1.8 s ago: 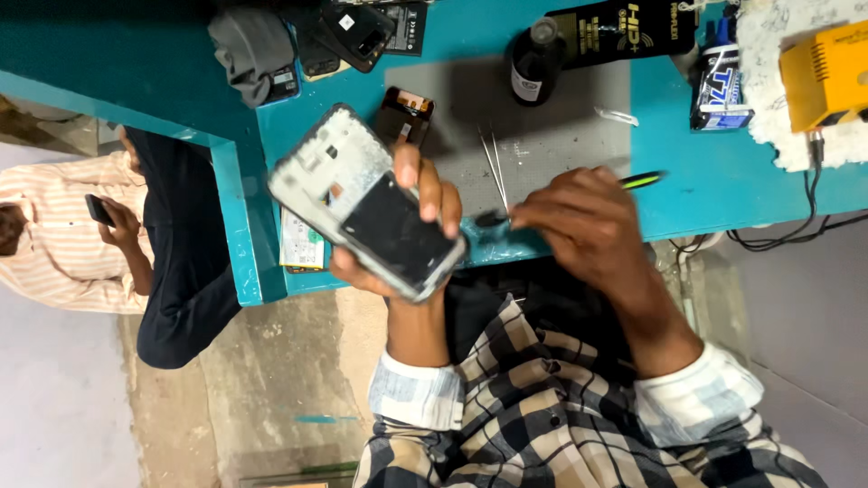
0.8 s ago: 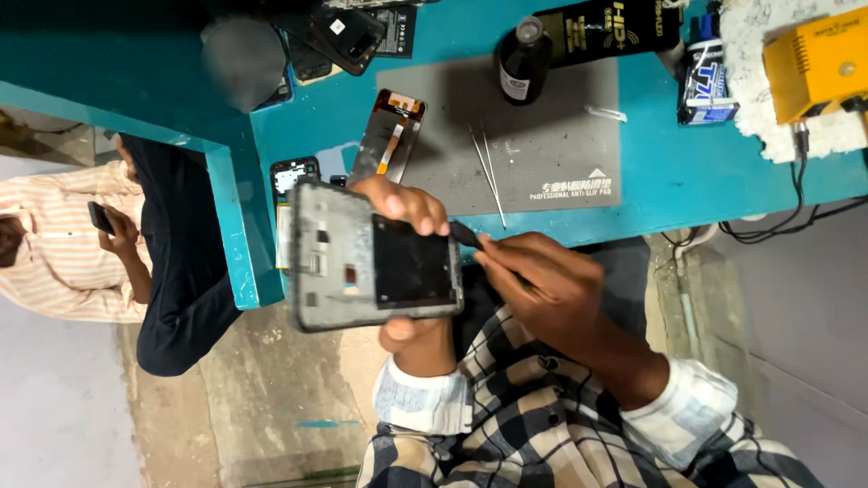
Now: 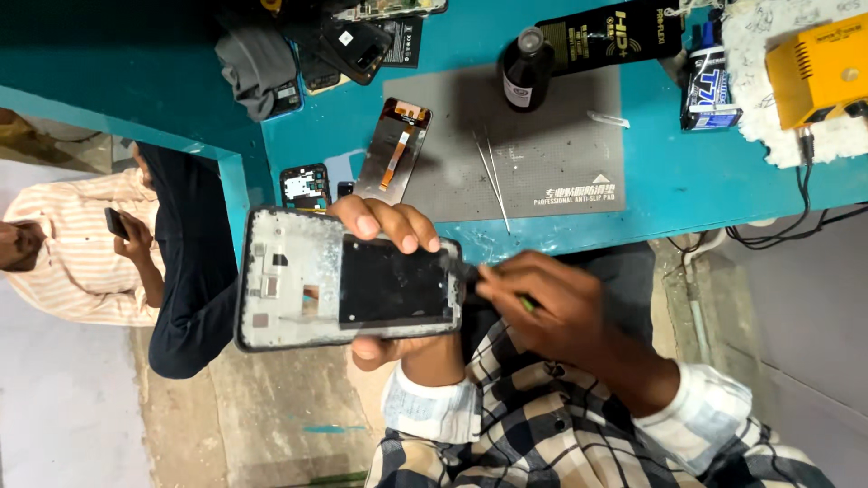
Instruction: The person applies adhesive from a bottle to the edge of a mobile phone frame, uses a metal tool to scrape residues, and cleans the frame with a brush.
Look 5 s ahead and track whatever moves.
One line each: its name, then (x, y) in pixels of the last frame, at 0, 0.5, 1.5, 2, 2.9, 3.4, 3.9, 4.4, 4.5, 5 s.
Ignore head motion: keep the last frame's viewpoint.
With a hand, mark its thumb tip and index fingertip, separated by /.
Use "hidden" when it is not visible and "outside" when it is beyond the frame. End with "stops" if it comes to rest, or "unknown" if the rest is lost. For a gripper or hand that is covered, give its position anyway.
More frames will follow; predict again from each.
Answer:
grey and black phone frame: (349, 282) (346, 265) (315, 275) (307, 279) (319, 358) (381, 375) (405, 374) (406, 365) stops
green and black toothbrush: (529, 304) (522, 238) hidden hidden (549, 295) (569, 289) (579, 289) stops
left hand: (369, 354)/(346, 227) (327, 341)/(359, 218) (328, 359)/(361, 249) (323, 368)/(359, 254) (351, 439)/(344, 297) (427, 453)/(359, 314) (468, 435)/(385, 319) (451, 452)/(383, 293) (450, 447)/(387, 290) (457, 454)/(385, 299)
right hand: (479, 286)/(483, 279) (488, 231)/(501, 224) (650, 315)/(658, 298) (658, 336)/(661, 316) (506, 294)/(493, 274) (536, 279)/(522, 267) (556, 269)/(538, 263) (559, 263)/(544, 259) (560, 261)/(545, 257) (567, 250)/(532, 260)

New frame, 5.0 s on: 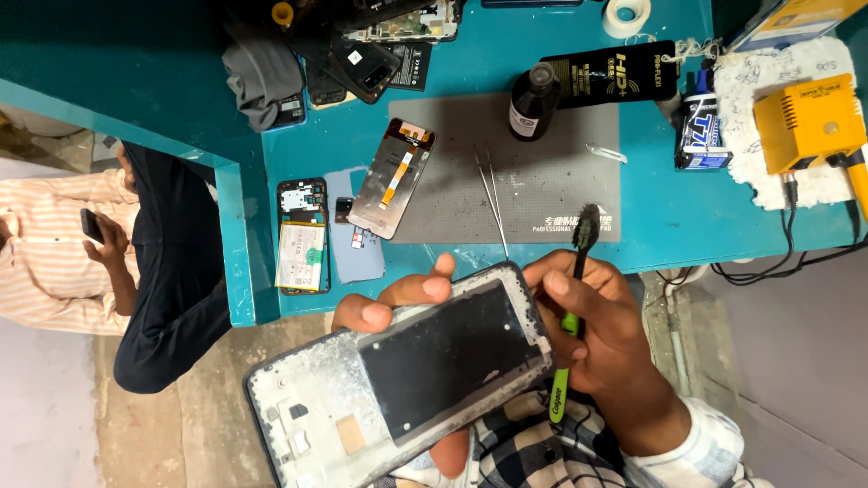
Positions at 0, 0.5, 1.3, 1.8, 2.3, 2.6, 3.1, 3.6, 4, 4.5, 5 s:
grey and black phone frame: (399, 380) (397, 380) (386, 369) (378, 346) (384, 345) (386, 345) (397, 341) (403, 266) (417, 238) (419, 230) (421, 221)
green and black toothbrush: (571, 313) (571, 313) (569, 311) (570, 312) (564, 306) (563, 305) (567, 299) (608, 186) (622, 178) stops
metal tweezers: (492, 202) (492, 202) (492, 202) (492, 202) (492, 202) (492, 202) (492, 202) (492, 202) (497, 198) (542, 195) (542, 165)
left hand: (453, 479)/(388, 314) (452, 476)/(391, 322) (436, 455)/(366, 313) (259, 363)/(319, 299) (430, 418)/(279, 348) (448, 408)/(283, 360) (349, 411)/(344, 322) (466, 277)/(338, 279) (468, 263)/(378, 240) (466, 262)/(378, 222) (465, 260)/(384, 198)
right hand: (563, 278)/(529, 286) (556, 283)/(527, 286) (550, 286)/(521, 279) (539, 306)/(509, 267) (529, 297)/(507, 261) (526, 293)/(504, 263) (528, 278)/(509, 263) (578, 186)/(591, 151) (488, 209)/(503, 193) (540, 209)/(551, 196) (555, 190)/(568, 146)

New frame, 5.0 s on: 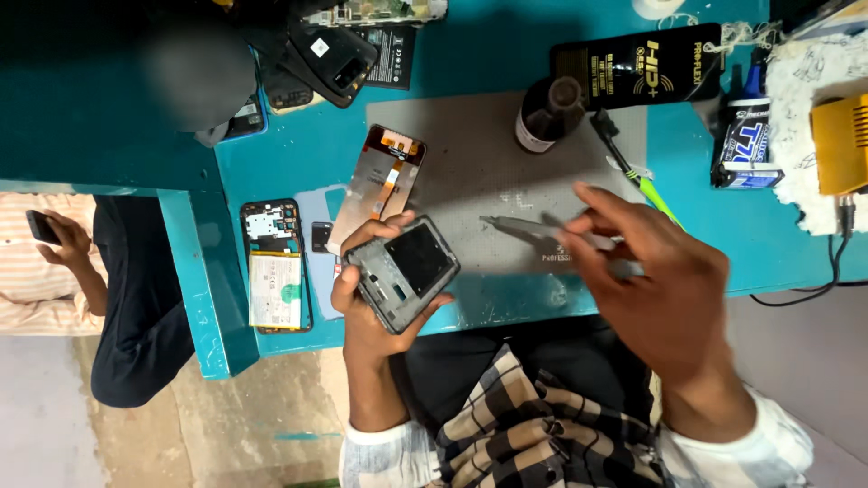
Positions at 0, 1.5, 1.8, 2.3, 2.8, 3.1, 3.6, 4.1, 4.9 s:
metal tweezers: (549, 230) (591, 236) (645, 233) (653, 245) (612, 274) (587, 331) (645, 305) (609, 328) (547, 217)
right hand: (565, 230)/(583, 180) (557, 232)/(565, 221) (577, 231)/(590, 216) (586, 239)/(594, 226) (568, 249)/(579, 228) (566, 272)/(570, 271) (579, 271)/(591, 257) (560, 275)/(578, 264) (488, 244)/(488, 228)

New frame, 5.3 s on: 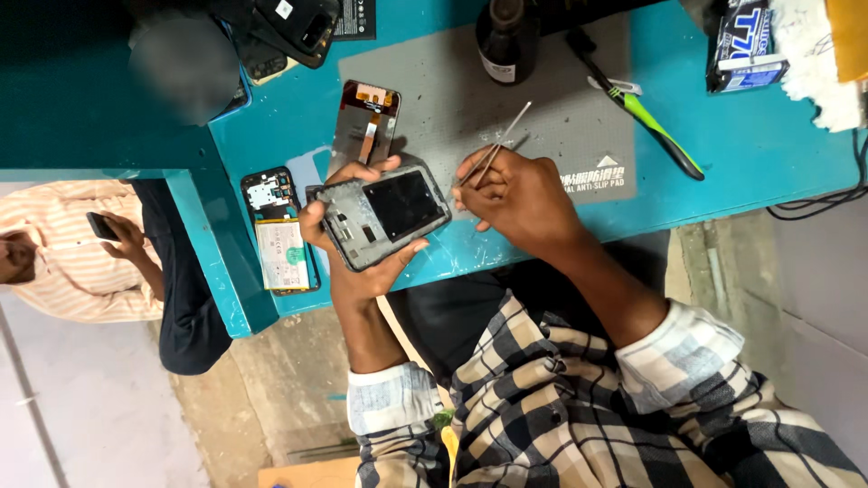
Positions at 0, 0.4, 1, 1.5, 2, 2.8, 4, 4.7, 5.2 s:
metal tweezers: (495, 145) (494, 140) (492, 141) (477, 133) stops
left hand: (435, 244)/(320, 198) (437, 238)/(322, 201) (439, 237)/(324, 199) (441, 239)/(325, 195) (441, 236)/(325, 193) (443, 234)/(335, 189) (443, 234)/(335, 190) (444, 234)/(337, 195) (443, 233)/(334, 197)

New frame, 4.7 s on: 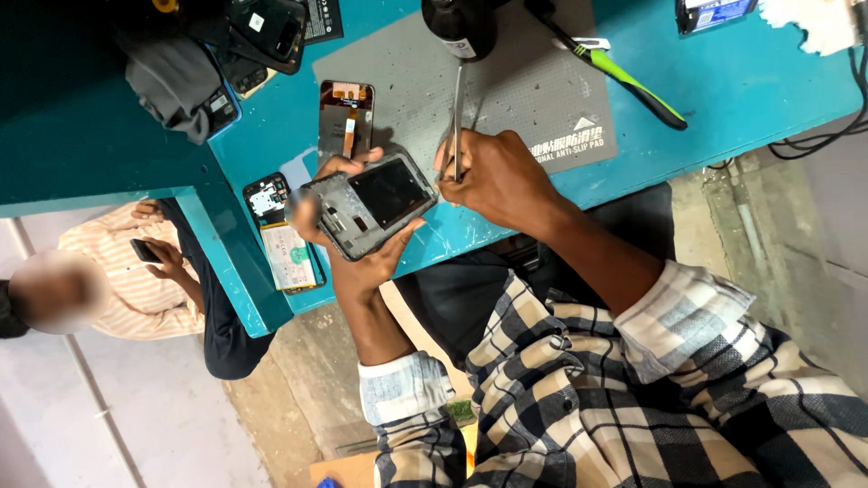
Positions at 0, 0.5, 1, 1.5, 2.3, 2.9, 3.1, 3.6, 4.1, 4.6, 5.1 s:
grey and black phone frame: (372, 205) (370, 205) (372, 204) (372, 207) (371, 204) (362, 199) (361, 202) (358, 203) (356, 195) (367, 190) (368, 191)
metal tweezers: (456, 121) (459, 121) (460, 119) (457, 119) (460, 126) (515, 163) (512, 166) (514, 165) (503, 158) (496, 171) (490, 208)
left hand: (432, 222)/(307, 198) (430, 221)/(305, 200) (430, 220)/(304, 198) (432, 222)/(311, 199) (431, 221)/(309, 195) (427, 216)/(297, 191) (427, 218)/(300, 191) (424, 217)/(299, 194) (423, 213)/(293, 185) (430, 213)/(301, 171) (428, 212)/(301, 175)
right hand: (439, 184)/(445, 167) (439, 187)/(443, 165) (442, 185)/(447, 166) (441, 190)/(443, 171) (440, 184)/(442, 162) (465, 183)/(465, 152) (457, 177)/(461, 156) (474, 179)/(474, 159) (466, 168)/(466, 134) (450, 182)/(447, 153) (448, 209)/(449, 176)

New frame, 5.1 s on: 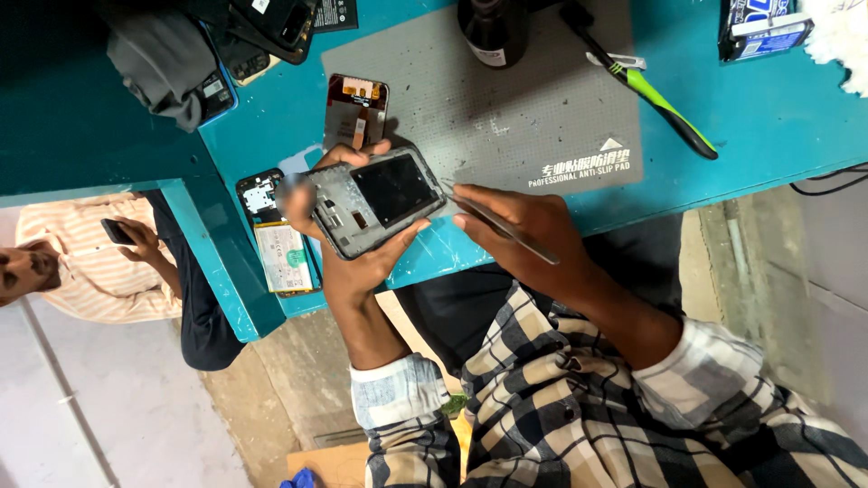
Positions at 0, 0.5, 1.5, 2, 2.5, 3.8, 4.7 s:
grey and black phone frame: (374, 202) (376, 202) (373, 202) (370, 200) (373, 199) (388, 191) (387, 192)
left hand: (434, 224)/(306, 185) (433, 221)/(304, 186) (431, 225)/(304, 188) (427, 223)/(296, 186) (428, 224)/(297, 184) (442, 223)/(338, 167) (439, 221)/(336, 163)
right hand: (456, 222)/(458, 187) (472, 226)/(463, 191) (473, 221)/(459, 192) (459, 234)/(451, 189) (464, 232)/(452, 191) (470, 221)/(460, 183) (474, 222)/(461, 191)

